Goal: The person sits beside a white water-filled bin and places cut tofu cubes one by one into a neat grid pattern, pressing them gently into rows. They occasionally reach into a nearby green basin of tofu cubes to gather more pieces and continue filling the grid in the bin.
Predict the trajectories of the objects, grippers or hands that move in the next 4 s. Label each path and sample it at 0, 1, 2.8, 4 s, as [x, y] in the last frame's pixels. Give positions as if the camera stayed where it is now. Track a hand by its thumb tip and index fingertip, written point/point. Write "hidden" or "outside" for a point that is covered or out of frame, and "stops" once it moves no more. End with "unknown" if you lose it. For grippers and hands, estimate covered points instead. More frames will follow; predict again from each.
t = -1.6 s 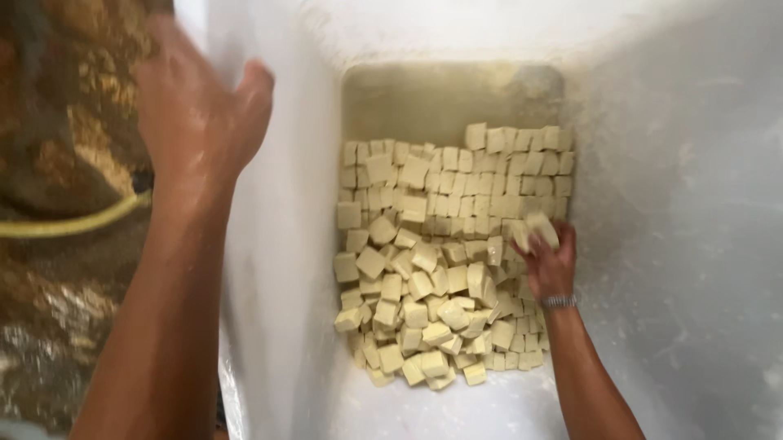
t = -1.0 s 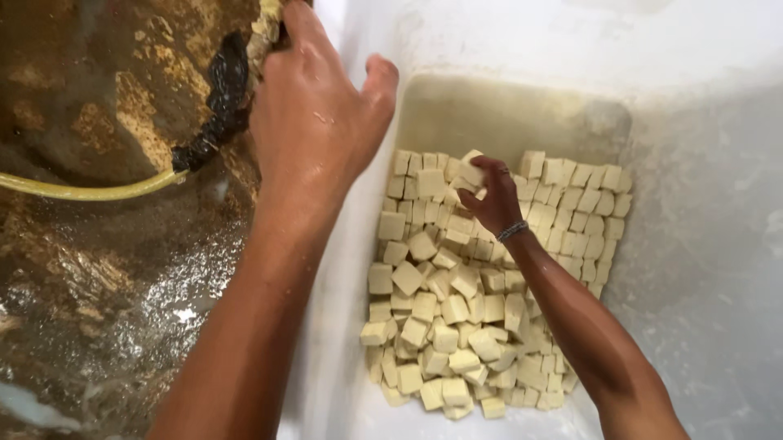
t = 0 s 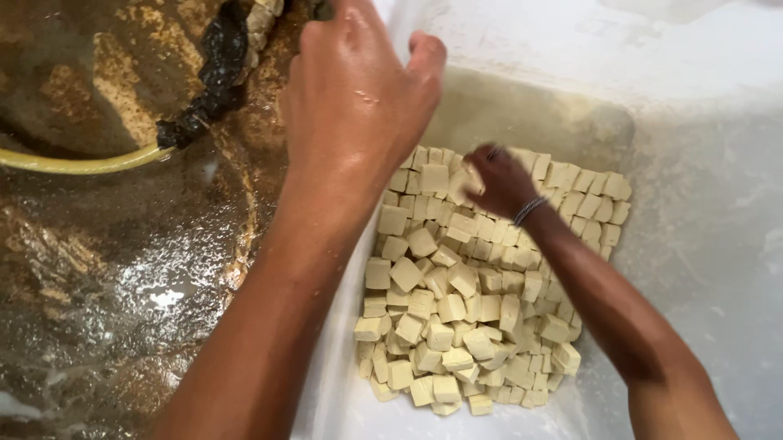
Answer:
handful of pale tofu cubes: [500, 145] [478, 158] stops
handful of pale tofu cubes: [464, 182] [456, 219] hidden hidden
handful of pale tofu cubes: hidden hidden [426, 225] [404, 225]
left hand: [413, 44]/[371, 22] [423, 33]/[390, 38] [428, 13]/[419, 45] [434, 11]/[423, 40]
right hand: [468, 197]/[472, 164] [460, 238]/[456, 210] [415, 246]/[425, 222] [398, 235]/[388, 212]

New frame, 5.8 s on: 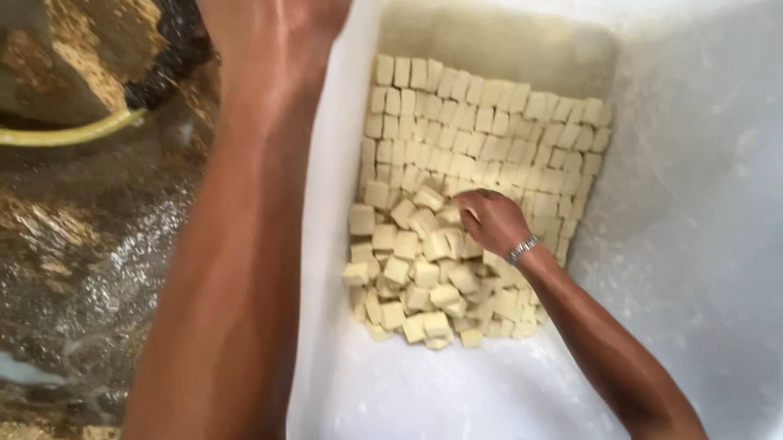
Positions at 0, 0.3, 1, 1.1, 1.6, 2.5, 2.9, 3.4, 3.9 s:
handful of pale tofu cubes: hidden hidden [475, 228] [471, 229] [467, 212] [440, 229] [431, 226] [539, 240] [500, 242]
handful of pale tofu cubes: hidden hidden hidden hidden [375, 210] [388, 259] [393, 255] [395, 252] [397, 246]
right hand: [463, 208]/[461, 198] [486, 257]/[494, 238] [461, 227]/[482, 216] [459, 231]/[481, 215] [458, 223]/[474, 203] [429, 246]/[442, 218] [421, 245]/[430, 212] [522, 239]/[559, 227] [474, 245]/[525, 228]

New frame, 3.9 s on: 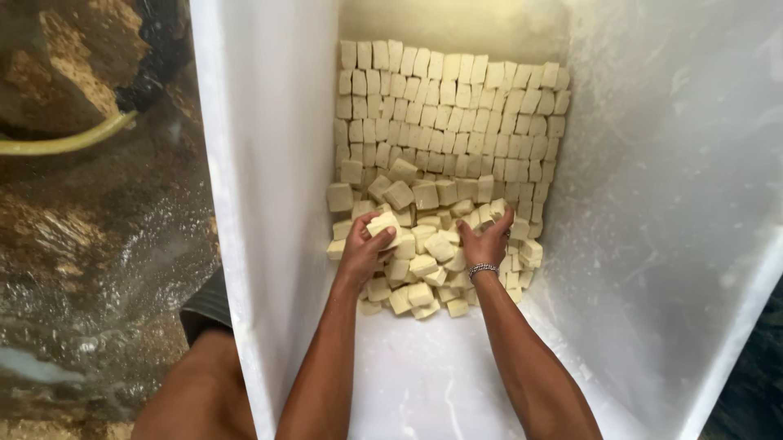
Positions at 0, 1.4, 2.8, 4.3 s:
handful of pale tofu cubes: [483, 216] [550, 60] [555, 52] [555, 52]
handful of pale tofu cubes: [383, 227] [516, 59] [509, 49] [509, 49]
handful of pale tofu cubes: hidden hidden [476, 196] [416, 171]
pale tofu cube: hidden hidden [373, 191] [355, 251]
left hand: [390, 230]/[379, 215] [505, 61]/[497, 50] [407, 206]/[396, 189] [355, 275]/[348, 262]
right hand: [459, 222]/[508, 201] [544, 76]/[529, 65] [463, 209]/[477, 195] [411, 194]/[413, 166]

